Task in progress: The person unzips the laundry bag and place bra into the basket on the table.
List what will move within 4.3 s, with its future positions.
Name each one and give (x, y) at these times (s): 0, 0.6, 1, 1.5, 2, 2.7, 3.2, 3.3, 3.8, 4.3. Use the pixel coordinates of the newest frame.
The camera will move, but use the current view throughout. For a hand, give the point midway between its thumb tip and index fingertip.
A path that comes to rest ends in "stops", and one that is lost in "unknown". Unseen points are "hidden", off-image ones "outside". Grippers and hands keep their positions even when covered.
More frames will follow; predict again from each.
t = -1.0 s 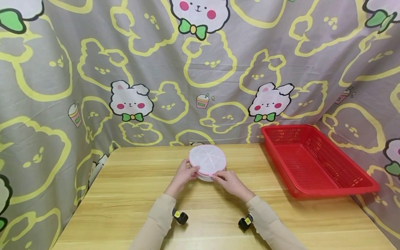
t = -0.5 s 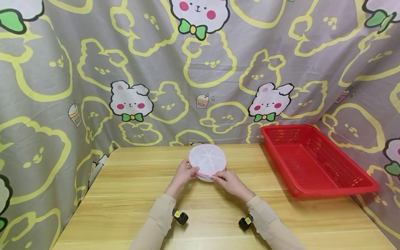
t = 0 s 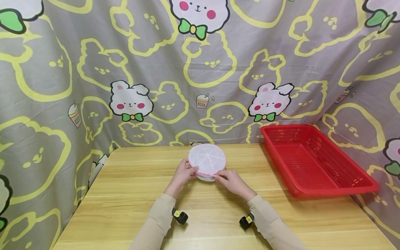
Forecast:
right hand: (215, 180) (218, 179) (218, 178) (220, 177) (223, 175) (227, 175) (227, 173) stops

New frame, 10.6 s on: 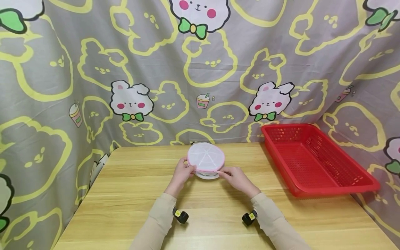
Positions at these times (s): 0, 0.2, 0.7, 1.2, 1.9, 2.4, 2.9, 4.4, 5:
right hand: (219, 176) (221, 174) (225, 173) (228, 172) (226, 173) (222, 175) (220, 177) (217, 178) (217, 179)

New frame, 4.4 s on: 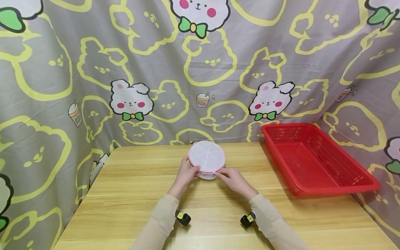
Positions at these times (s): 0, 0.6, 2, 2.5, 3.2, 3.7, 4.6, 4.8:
right hand: (217, 178) (217, 178) (217, 178) (218, 177) (222, 174) (225, 174) (229, 171) (230, 171)

